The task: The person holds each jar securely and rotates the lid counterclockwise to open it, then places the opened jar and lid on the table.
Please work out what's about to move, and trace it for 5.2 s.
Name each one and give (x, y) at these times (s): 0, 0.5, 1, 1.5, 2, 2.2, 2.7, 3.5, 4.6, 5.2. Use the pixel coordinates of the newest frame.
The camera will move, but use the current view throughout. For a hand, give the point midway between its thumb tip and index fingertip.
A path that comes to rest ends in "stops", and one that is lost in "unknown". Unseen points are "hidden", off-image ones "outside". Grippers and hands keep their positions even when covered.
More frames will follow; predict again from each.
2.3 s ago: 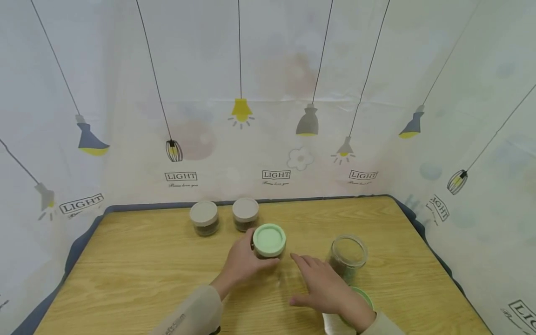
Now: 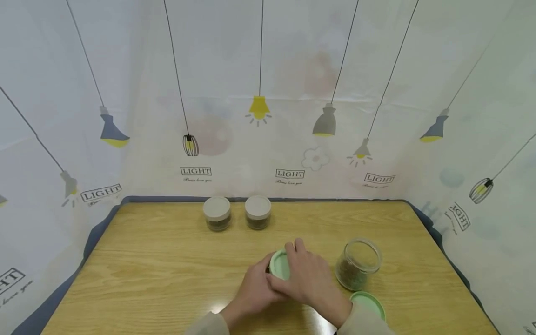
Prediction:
right hand: (279, 260) (274, 262) (281, 243) (279, 256) (274, 263) (273, 264) (275, 253) (276, 264) (281, 258) (281, 266)

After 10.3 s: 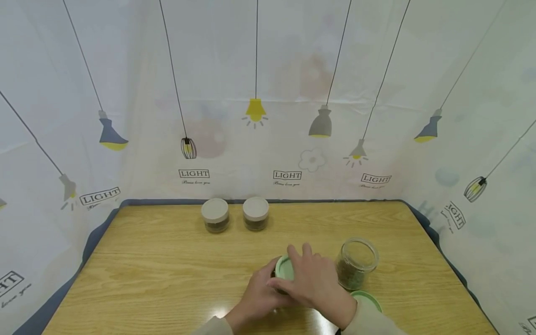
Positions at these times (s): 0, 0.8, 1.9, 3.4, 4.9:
green screw lid: (290, 270) (289, 273) (290, 268) (314, 276) (333, 298)
clear jar of coffee beans: (285, 283) (282, 284) (282, 283) (288, 275) (298, 265)
left hand: (296, 271) (292, 273) (294, 273) (293, 267) (302, 259)
right hand: (280, 261) (280, 270) (280, 262) (302, 266) (316, 285)

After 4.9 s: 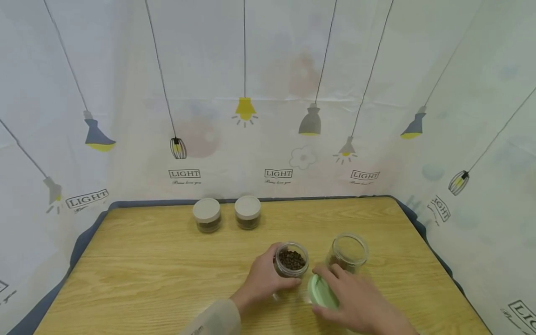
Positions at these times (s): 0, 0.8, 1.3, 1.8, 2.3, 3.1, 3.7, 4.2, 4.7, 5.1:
green screw lid: (323, 292) (315, 306) (311, 309) stops
clear jar of coffee beans: (290, 262) (290, 262) (289, 261) (287, 261) (288, 261) (296, 260) (302, 263) stops
left hand: (294, 256) (294, 256) (293, 255) (290, 255) (291, 255) (299, 254) (303, 258) (305, 261) (304, 262) (301, 260)
right hand: (308, 281) (306, 298) (306, 297) (302, 302) (302, 304) (313, 283) (313, 280) stops

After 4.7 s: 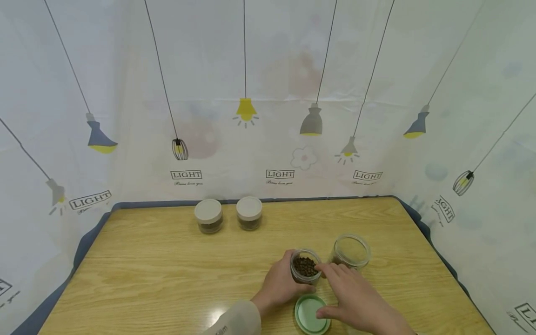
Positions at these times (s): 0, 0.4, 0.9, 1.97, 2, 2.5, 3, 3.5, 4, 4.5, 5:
left hand: (306, 263) (302, 261) (285, 263) (243, 237) (243, 236) (244, 225) (247, 216) (250, 212) (252, 212) (254, 213) (256, 218)
right hand: (312, 283) (311, 282) (304, 275) (268, 260) stops

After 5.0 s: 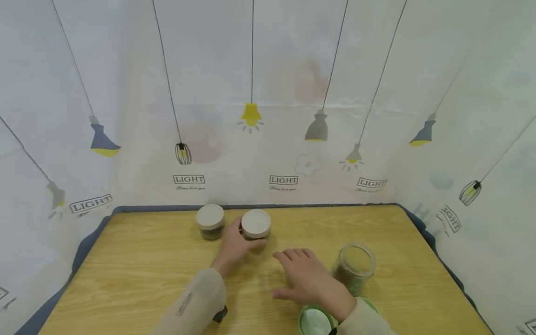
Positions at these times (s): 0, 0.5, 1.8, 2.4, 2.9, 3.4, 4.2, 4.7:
small clear jar with dark contents: (255, 235) (254, 254) (258, 276) (258, 277) (258, 279) stops
white screw lid: (255, 222) (254, 238) (263, 263) (262, 263) (261, 266) stops
left hand: (259, 224) (259, 240) (266, 262) (266, 264) stops
right hand: (272, 268) (277, 270) (257, 255) (258, 254) (256, 257) (255, 262) (252, 260) (256, 259)

